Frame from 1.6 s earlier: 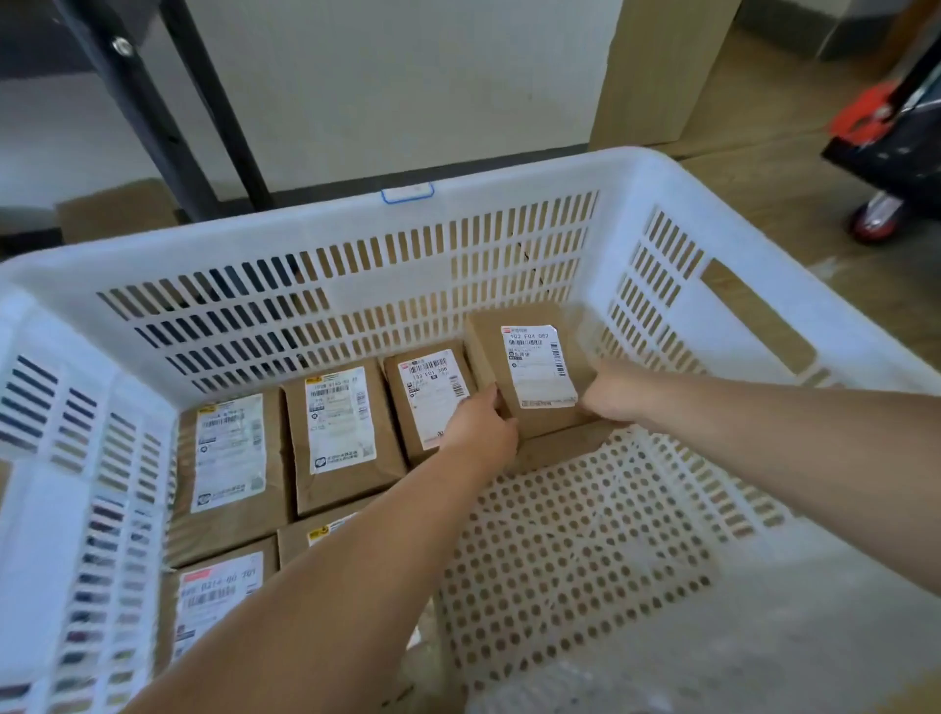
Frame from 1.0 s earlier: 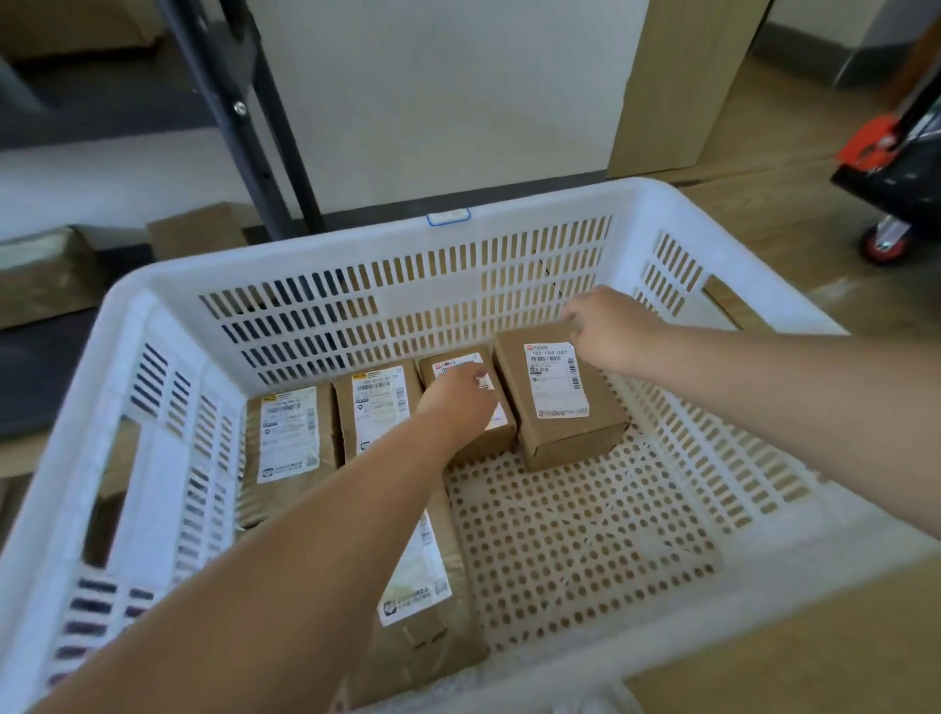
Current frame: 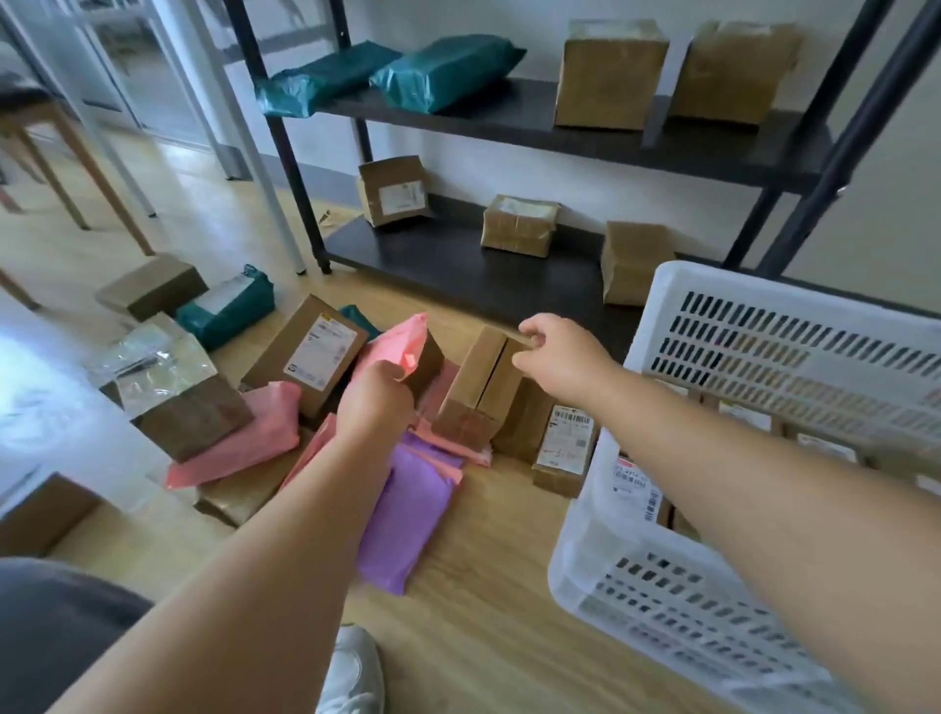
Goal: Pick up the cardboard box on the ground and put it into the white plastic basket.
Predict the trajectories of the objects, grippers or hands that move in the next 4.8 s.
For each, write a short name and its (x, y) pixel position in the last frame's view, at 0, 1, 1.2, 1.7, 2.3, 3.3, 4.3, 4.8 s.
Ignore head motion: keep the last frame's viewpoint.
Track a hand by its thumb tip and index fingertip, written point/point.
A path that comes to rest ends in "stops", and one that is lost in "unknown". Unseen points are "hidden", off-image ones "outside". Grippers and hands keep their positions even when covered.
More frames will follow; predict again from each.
cardboard box with long red-logo label: (479, 389) (490, 385) (490, 383) (520, 311) (634, 248) (936, 547) (875, 588) (887, 594)
left hand: (390, 385)/(399, 369) (443, 389)/(452, 380) (447, 364)/(452, 366) (524, 292)/(485, 333) (627, 291)/(566, 265) (875, 548)/(850, 547) (808, 573)/(803, 588) (797, 535)/(809, 545)
right hand: (518, 351)/(516, 320) (499, 397)/(504, 399) (495, 395)/(490, 399) (566, 349)/(557, 349) (718, 303)/(693, 300) outside (913, 610)/(902, 621) (905, 587)/(896, 584)

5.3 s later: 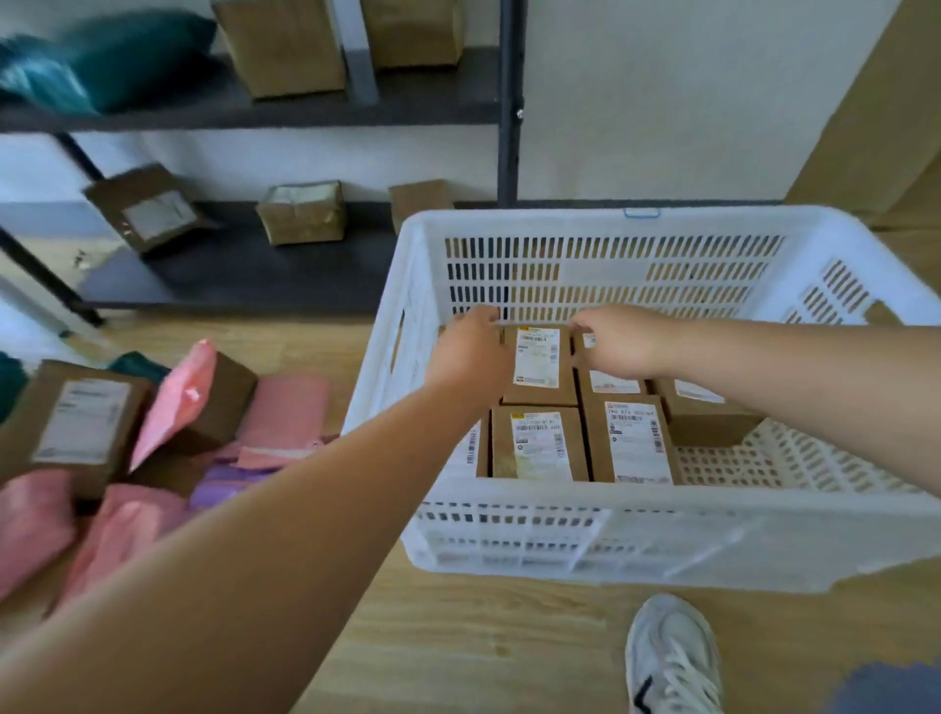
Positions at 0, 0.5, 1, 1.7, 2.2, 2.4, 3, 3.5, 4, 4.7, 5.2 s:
tape-covered cardboard box with yellowish label: outside outside outside outside outside outside (132, 351) (192, 321) (208, 356) (290, 299) (522, 293)
left hand: (493, 343)/(496, 307) (164, 425)/(160, 392) outside outside outside outside (13, 337)/(17, 316) (128, 325)/(131, 336) (133, 344)/(127, 323) (198, 291)/(205, 299) (456, 296)/(453, 319)
right hand: (568, 358)/(564, 331) (303, 368)/(304, 326) outside outside outside outside (167, 371)/(159, 312) (245, 367)/(227, 280) (218, 307)/(241, 296) (290, 270)/(357, 262) (540, 263)/(555, 274)

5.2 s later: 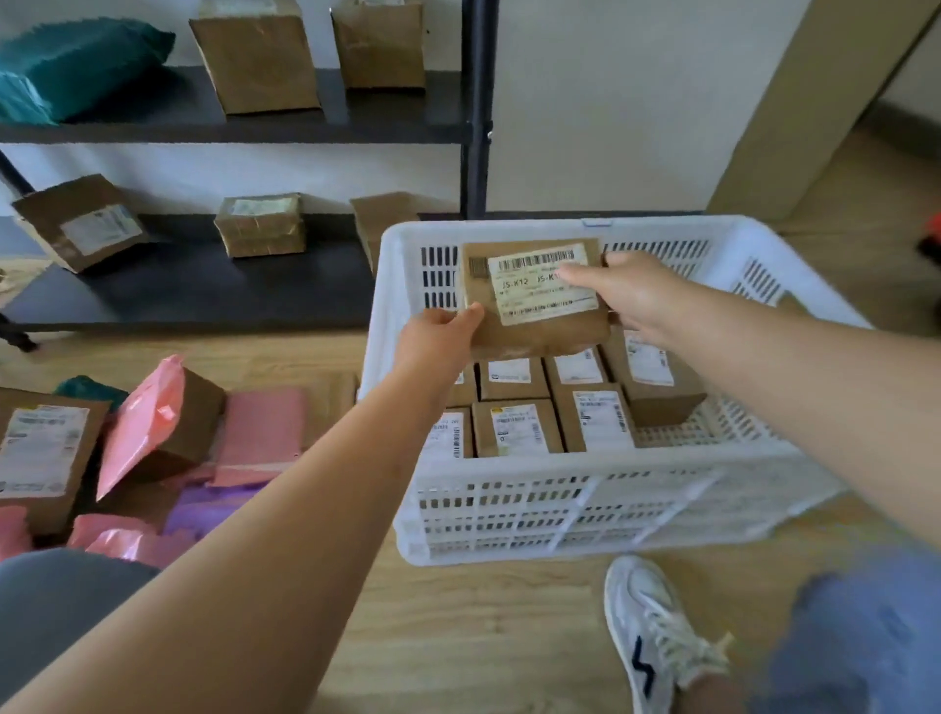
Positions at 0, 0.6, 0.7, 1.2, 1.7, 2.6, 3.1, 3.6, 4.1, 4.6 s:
tape-covered cardboard box with yellowish label: (534, 296) (698, 388) (711, 404) (695, 435) (676, 430) stops
small cardboard box with taped seam: (331, 405) (331, 405) (331, 405) (331, 405) (331, 405) (331, 405) (331, 405) (331, 405) (329, 410) (294, 370)
left hand: (478, 299)/(473, 320) (666, 389)/(649, 402) (678, 405)/(666, 416) (661, 420)/(657, 429) (646, 398)/(640, 402) (259, 377)/(259, 350) (186, 472)/(200, 456) (261, 442)/(275, 428) unknown
right hand: (550, 270)/(559, 280) (719, 373)/(730, 365) (731, 386)/(741, 381) (713, 421)/(717, 416) (704, 394)/(697, 375) (398, 320)/(385, 279) (256, 401)/(276, 365) (328, 433)/(340, 411) (337, 428)/(345, 432) (309, 392)/(321, 384)

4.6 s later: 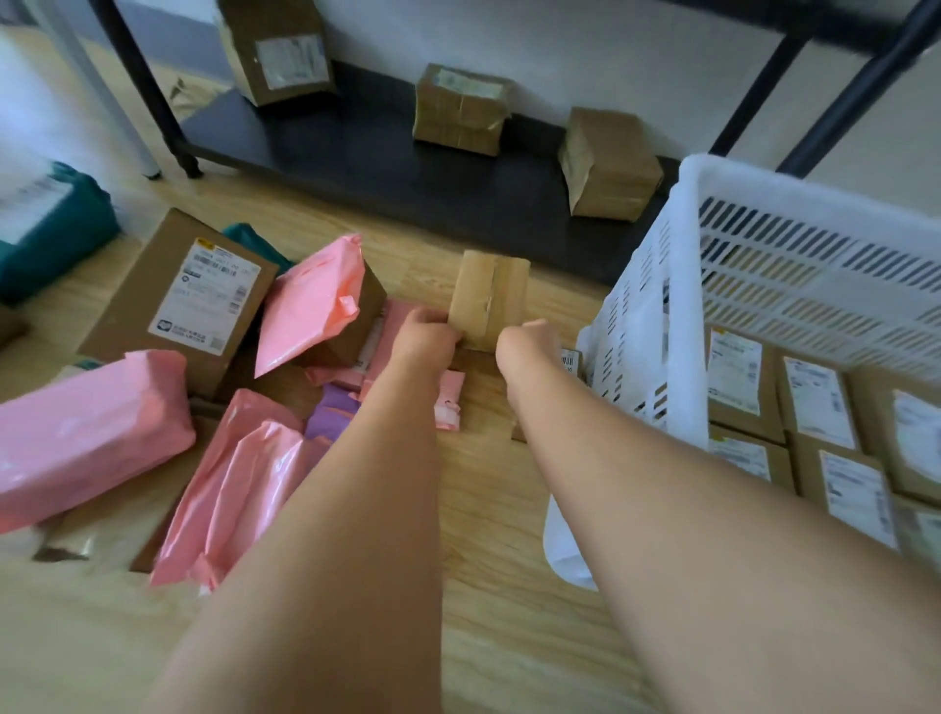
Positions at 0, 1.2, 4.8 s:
small cardboard box with taped seam: (488, 299) (892, 122) (736, 339)
left hand: (458, 331)/(453, 315) outside/(859, 60) unknown
right hand: (518, 338)/(522, 329) outside unknown

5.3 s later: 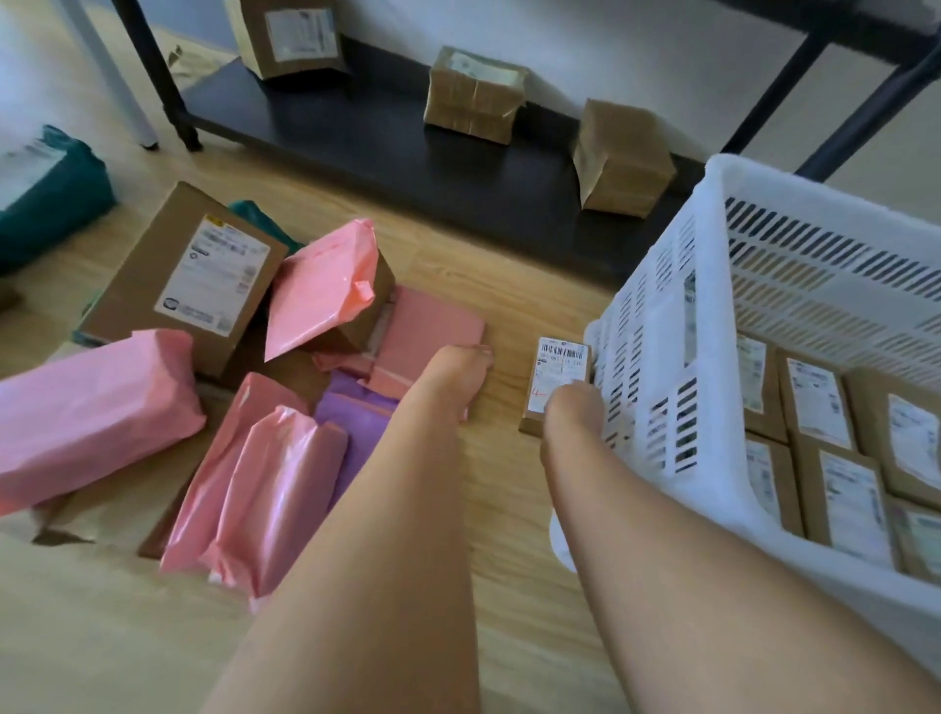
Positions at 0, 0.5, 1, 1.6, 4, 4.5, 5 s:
small cardboard box with red-scribbled label: (556, 381) (549, 381) (533, 382) (495, 283) (786, 314) (817, 353) (817, 353)

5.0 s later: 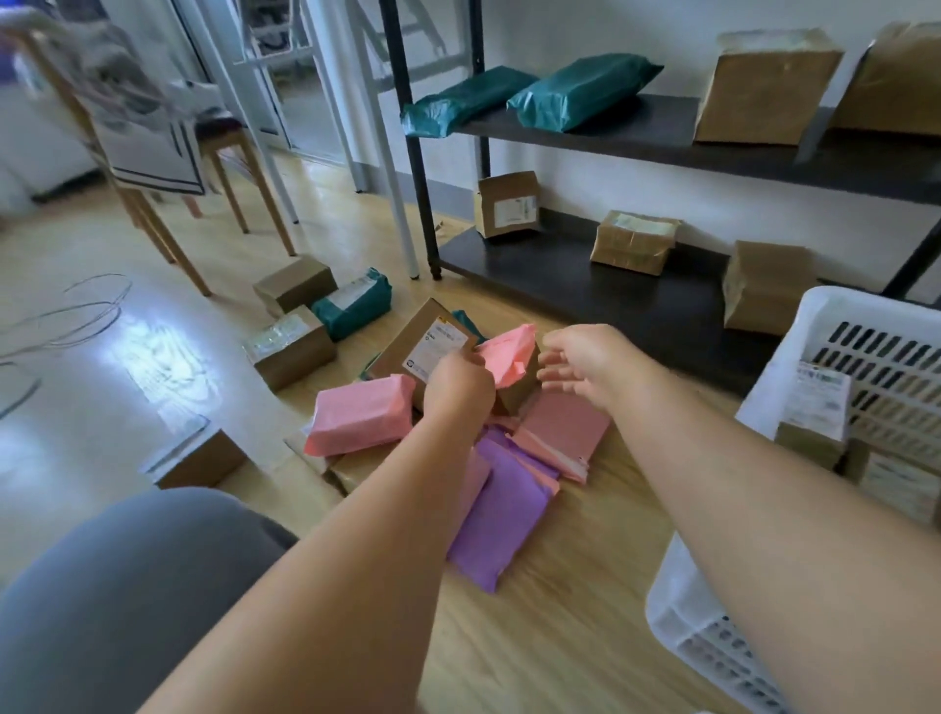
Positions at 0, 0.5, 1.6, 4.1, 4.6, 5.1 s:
large cardboard box with yellow-logo label: (423, 346) (423, 346) (431, 325) outside outside hidden
left hand: (480, 374)/(481, 357) (375, 374)/(385, 355) (382, 350)/(390, 330) (877, 448)/(898, 441) (755, 346)/(779, 321) (519, 389)/(525, 378)
right hand: (544, 346)/(540, 350) (461, 369)/(467, 375) (446, 360)/(457, 339) outside (896, 330)/(899, 320) (604, 340)/(613, 333)

